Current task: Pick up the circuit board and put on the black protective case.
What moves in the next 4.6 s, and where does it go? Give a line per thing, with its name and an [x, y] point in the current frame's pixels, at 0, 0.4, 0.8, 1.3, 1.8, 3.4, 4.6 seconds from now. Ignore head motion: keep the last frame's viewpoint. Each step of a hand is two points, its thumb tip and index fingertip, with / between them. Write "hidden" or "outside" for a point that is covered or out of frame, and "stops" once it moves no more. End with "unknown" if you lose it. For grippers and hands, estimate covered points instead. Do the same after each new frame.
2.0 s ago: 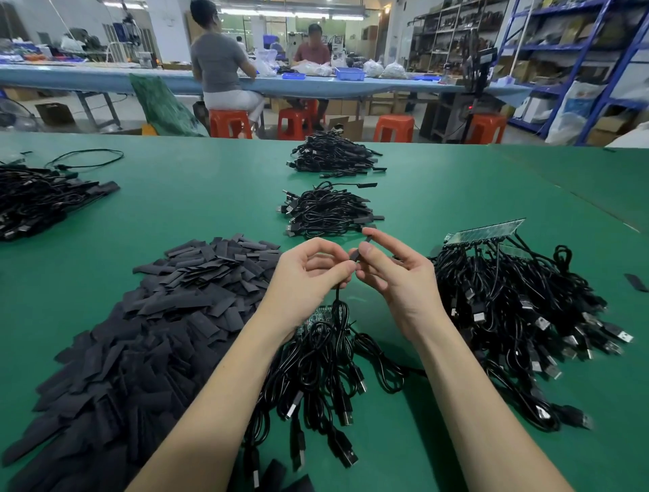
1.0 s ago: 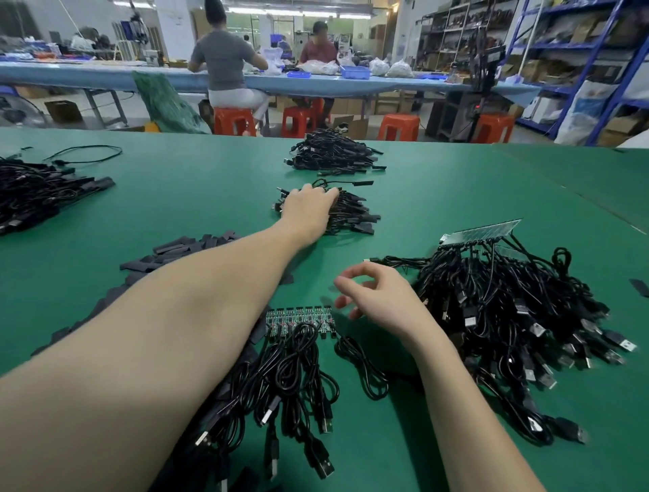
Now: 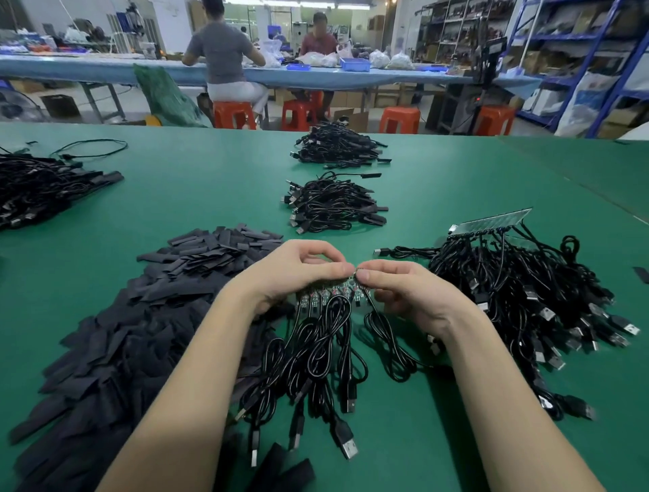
black USB cable with small circuit board: [387, 342] [389, 335] [387, 335] [385, 333] [386, 308] [369, 299] [368, 297]
black protective sleeve: hidden hidden hidden hidden hidden [326, 209] [389, 223]
left hand: [359, 272]/[348, 271] [357, 279]/[359, 274] [353, 279]/[357, 273] [350, 277]/[355, 273] [357, 276]/[351, 259] [349, 257]/[346, 250] [362, 253]/[358, 248]
right hand: [354, 279]/[352, 277] [359, 273]/[350, 273] [358, 271]/[355, 272] [356, 270]/[360, 278] [372, 246]/[374, 243] [318, 207]/[302, 210] [387, 233]/[387, 216]

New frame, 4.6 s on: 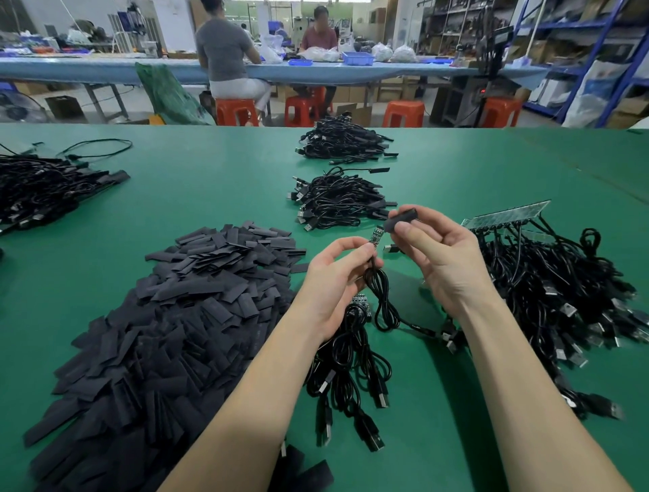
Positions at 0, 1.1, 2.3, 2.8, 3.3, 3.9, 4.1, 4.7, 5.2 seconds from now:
black USB cable with small circuit board: [381, 294] [366, 294] [374, 284] [372, 280] [372, 280] [368, 271] stops
black protective sleeve: [402, 218] [401, 234] [416, 228] [417, 229] [411, 230] stops
left hand: [374, 250]/[370, 245] [378, 261]/[377, 254] [390, 252]/[382, 239] [390, 254]/[391, 243] [389, 250]/[394, 244] [385, 245]/[387, 240] [387, 247]/[386, 244] [391, 247]/[389, 243] [394, 249]/[391, 245]
right hand: [400, 229]/[399, 211] [404, 245]/[397, 225] [413, 228]/[410, 219] [416, 229]/[410, 222] [408, 230]/[400, 222] [409, 231]/[403, 221] [406, 233]/[401, 225] [403, 231]/[397, 227] [405, 229]/[397, 230]

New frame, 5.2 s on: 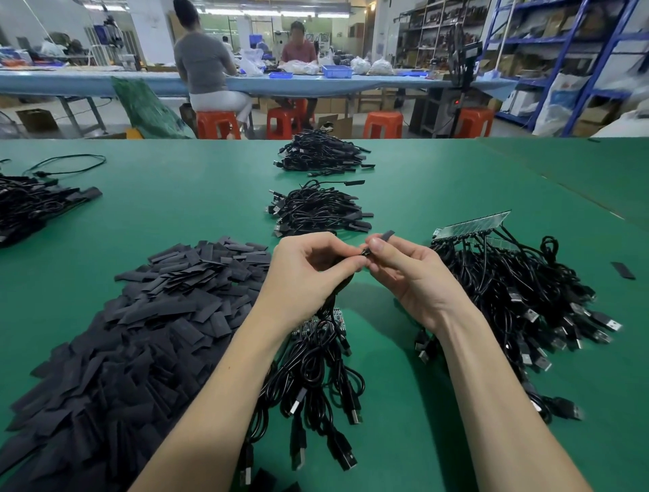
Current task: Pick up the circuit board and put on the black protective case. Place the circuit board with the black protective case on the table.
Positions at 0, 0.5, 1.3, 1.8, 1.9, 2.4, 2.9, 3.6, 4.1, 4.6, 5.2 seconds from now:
black USB cable with small circuit board: [341, 286] [339, 289] [341, 293] [343, 202] [346, 198] [334, 206] hidden hidden hidden hidden hidden
black USB cable with small circuit board: hidden hidden hidden [322, 343] [322, 343] [322, 343] [331, 342] [332, 335] [329, 331] [347, 311] [345, 307]
circuit board strip with attached cables: [307, 371] [307, 371] [307, 371] [307, 371] [307, 371] [307, 371] [305, 369] [299, 369] [294, 368] [295, 389] [295, 389]
black protective sleeve: [379, 242] [371, 238] [368, 234] [382, 201] [377, 201] [365, 215] hidden hidden hidden hidden hidden
left hand: [364, 262]/[361, 259] [360, 260]/[354, 255] [363, 255]/[356, 248] [337, 215]/[334, 207] [332, 202]/[334, 197] [331, 226]/[325, 218] [343, 278]/[327, 291] [334, 297]/[342, 292] [329, 291]/[341, 287] [332, 236]/[337, 249] [354, 283]/[350, 280]
right hand: [373, 243]/[366, 243] [365, 240]/[362, 231] [365, 234]/[369, 220] [362, 251]/[371, 247] [355, 260]/[357, 258] [331, 303]/[333, 301] [349, 326]/[343, 297] [341, 289]/[334, 290] [337, 283]/[336, 285] [355, 256]/[355, 254] [339, 224]/[350, 222]

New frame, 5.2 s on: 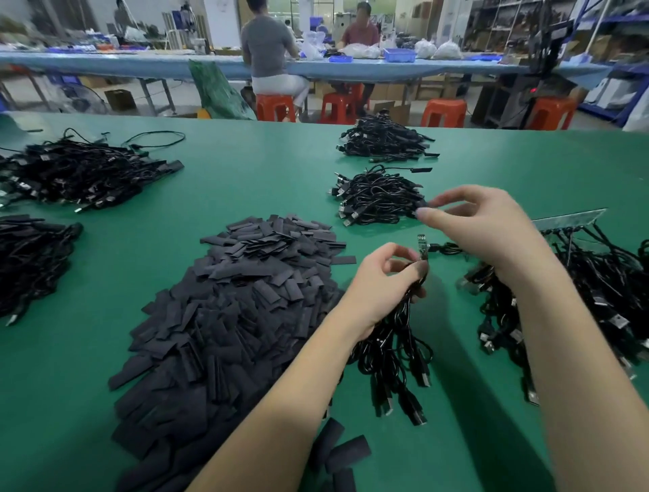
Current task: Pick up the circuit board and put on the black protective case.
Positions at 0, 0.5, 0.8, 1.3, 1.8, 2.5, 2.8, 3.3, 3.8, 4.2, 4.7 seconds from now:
black USB cable with small circuit board: [411, 289] [407, 285] [405, 282] [401, 278] [399, 283] [386, 292] [383, 292] [387, 264] [389, 263] [387, 259] [387, 265]
black protective sleeve: hidden hidden [314, 240] [446, 227] [456, 241] [445, 252] [431, 262] [438, 251] [429, 253] [428, 248] [423, 247]
right hand: [416, 207]/[426, 207] [309, 242]/[304, 233] [322, 228]/[323, 225] [429, 235]/[445, 229] [442, 246]/[448, 233] [435, 262]/[442, 244] [422, 270]/[422, 253] [429, 253]/[429, 247] [422, 255]/[419, 250] [420, 253]/[415, 244] [414, 248]/[419, 229]

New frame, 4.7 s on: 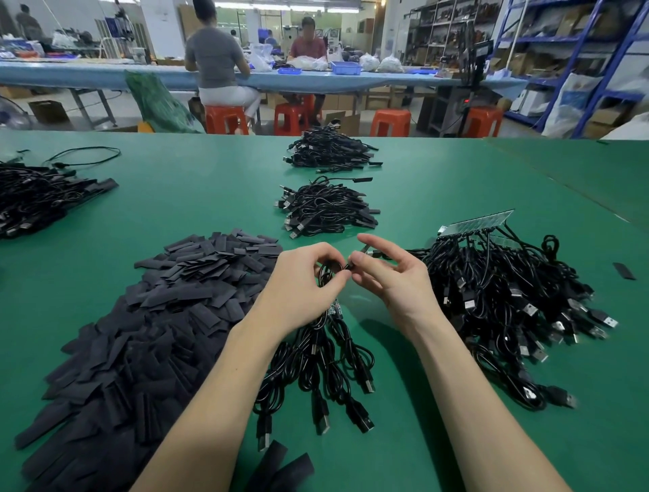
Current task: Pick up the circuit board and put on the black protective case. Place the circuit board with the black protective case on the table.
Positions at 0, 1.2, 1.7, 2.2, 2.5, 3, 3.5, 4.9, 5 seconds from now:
black USB cable with small circuit board: [327, 276] [329, 275] [329, 280] [330, 280] [329, 281] [328, 283] [329, 282] [339, 223] [340, 220]
black protective sleeve: [360, 256] [361, 250] [365, 254] [368, 256] [365, 257] [360, 253] [361, 254] [361, 234] [361, 230]
left hand: [347, 272]/[346, 269] [345, 266]/[339, 260] [347, 277]/[340, 265] [349, 276]/[344, 266] [348, 276]/[342, 266] [347, 273]/[341, 263] [349, 273]/[342, 263] [330, 230]/[330, 228] [331, 229]/[330, 226]
right hand: [351, 257]/[355, 238] [356, 256]/[356, 234] [358, 259]/[358, 248] [362, 259]/[359, 252] [358, 264]/[357, 254] [357, 253]/[355, 230] [358, 250]/[358, 230] [382, 241]/[380, 239] [379, 242]/[377, 241]

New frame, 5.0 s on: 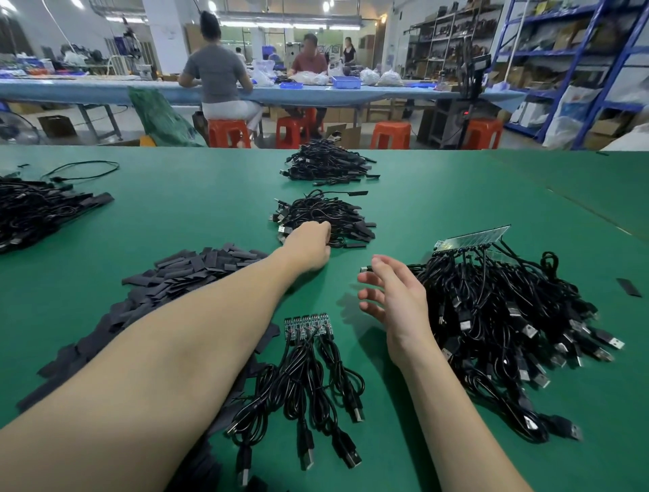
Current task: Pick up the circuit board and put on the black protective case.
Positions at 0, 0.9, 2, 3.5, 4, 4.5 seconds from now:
black USB cable with small circuit board: [335, 234] [318, 231] hidden hidden hidden hidden
black USB cable with small circuit board: [342, 373] [342, 373] [351, 332] hidden [329, 303] [326, 306]
black protective sleeve: hidden hidden hidden hidden [362, 241] [379, 248]
left hand: [326, 244]/[324, 241] [339, 272]/[330, 282] [342, 292]/[348, 285] unknown
right hand: [372, 259]/[369, 257] [318, 310]/[330, 299] [341, 276]/[335, 283] [255, 271]/[253, 271] [345, 253]/[362, 246] [367, 255]/[371, 241]

